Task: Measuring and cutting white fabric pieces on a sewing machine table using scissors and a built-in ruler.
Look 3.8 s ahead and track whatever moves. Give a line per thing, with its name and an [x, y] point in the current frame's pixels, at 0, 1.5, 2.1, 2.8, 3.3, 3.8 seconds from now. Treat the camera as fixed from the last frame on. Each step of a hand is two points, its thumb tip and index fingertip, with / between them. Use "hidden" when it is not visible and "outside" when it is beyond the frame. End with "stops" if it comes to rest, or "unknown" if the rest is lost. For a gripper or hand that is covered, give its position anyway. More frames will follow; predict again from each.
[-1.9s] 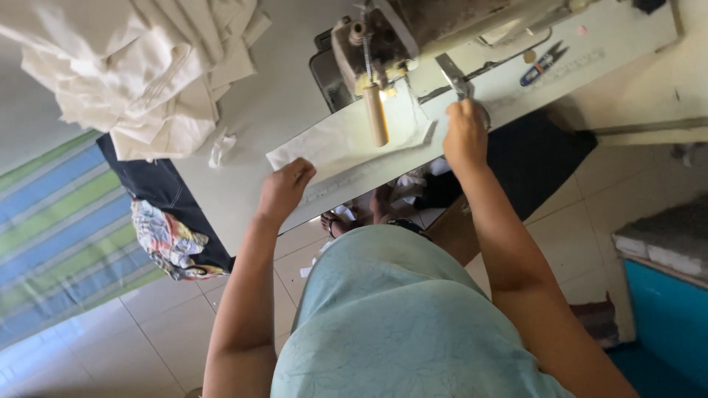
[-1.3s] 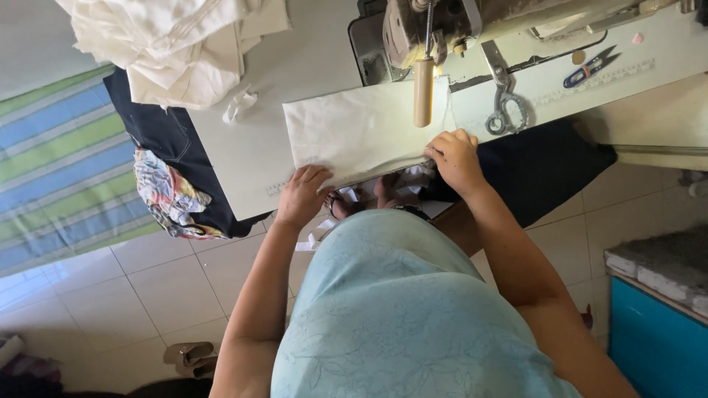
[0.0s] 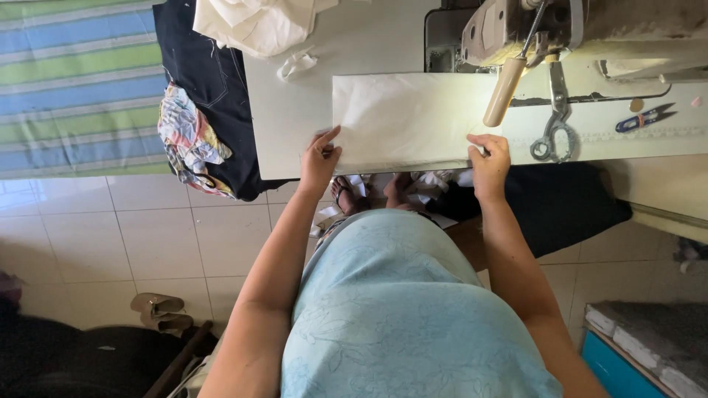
white rectangular fabric piece: [403, 119] [376, 123] [336, 108] [332, 110] [351, 117] [375, 127]
left hand: [338, 149]/[337, 126] [341, 124]/[342, 98] [302, 142]/[305, 117] [292, 140]/[298, 117] [312, 165]/[315, 142] [287, 159]/[295, 140]
right hand: [470, 147]/[468, 137] [425, 155]/[424, 134] [395, 140]/[389, 123] [405, 130]/[396, 127] [408, 133]/[424, 123] [378, 161]/[358, 140]

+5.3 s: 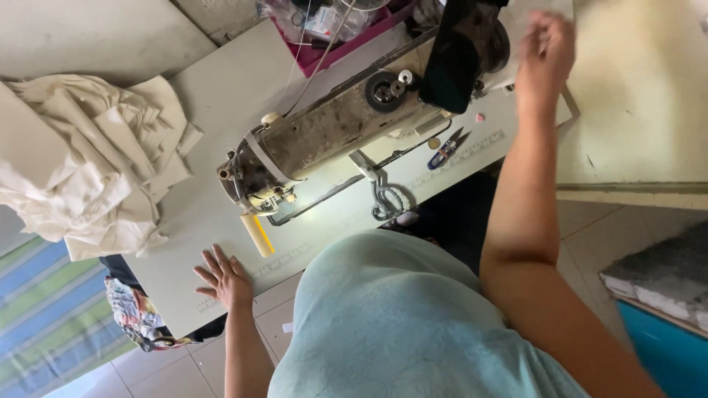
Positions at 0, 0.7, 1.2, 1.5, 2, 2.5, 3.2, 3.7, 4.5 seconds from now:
large metal scissors: [379, 188] [369, 164] [383, 160] [385, 158] [388, 176] stops
black smartphone: [456, 57] [456, 57] [456, 57] [456, 57] [456, 57] [502, 61] [502, 101] [494, 130] [494, 130]
wooden bench: [349, 333] [349, 333] [349, 333] [349, 333] [349, 333] [349, 333] [349, 333] [349, 333] [342, 366]
left hand: [230, 260]/[212, 246] [183, 249]/[160, 243] [92, 152]/[69, 138] [87, 191]/[55, 177] [254, 368]/[238, 373] [300, 311]/[298, 300] [348, 322]/[341, 316] [343, 306]/[349, 304] [344, 327]/[346, 323]
right hand: [538, 30]/[537, 21] [375, 184]/[358, 173] [378, 172]/[370, 159] [371, 173]/[371, 157] [437, 85]/[467, 59] [478, 66]/[520, 12] [466, 120]/[469, 119] [319, 234]/[306, 231] [319, 232]/[306, 225]

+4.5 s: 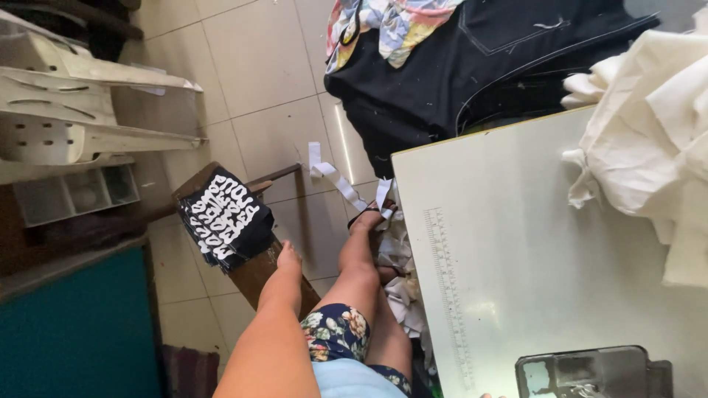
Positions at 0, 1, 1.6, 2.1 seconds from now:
wooden bench: [254, 271] [317, 249] [273, 215] [371, 393]
left hand: [297, 265]/[298, 260] [322, 293]/[311, 265] [334, 292]/[337, 277] [452, 349]/[465, 370]
right hand: [459, 372]/[473, 357] outside/[482, 384] outside outside

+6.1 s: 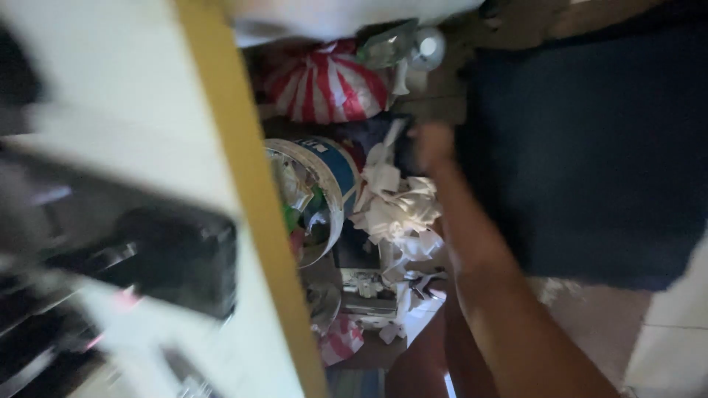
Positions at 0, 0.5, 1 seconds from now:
dark fabric piece: [405, 149] [396, 188] outside
right hand: [426, 130]/[430, 127] [441, 208]/[438, 192] outside

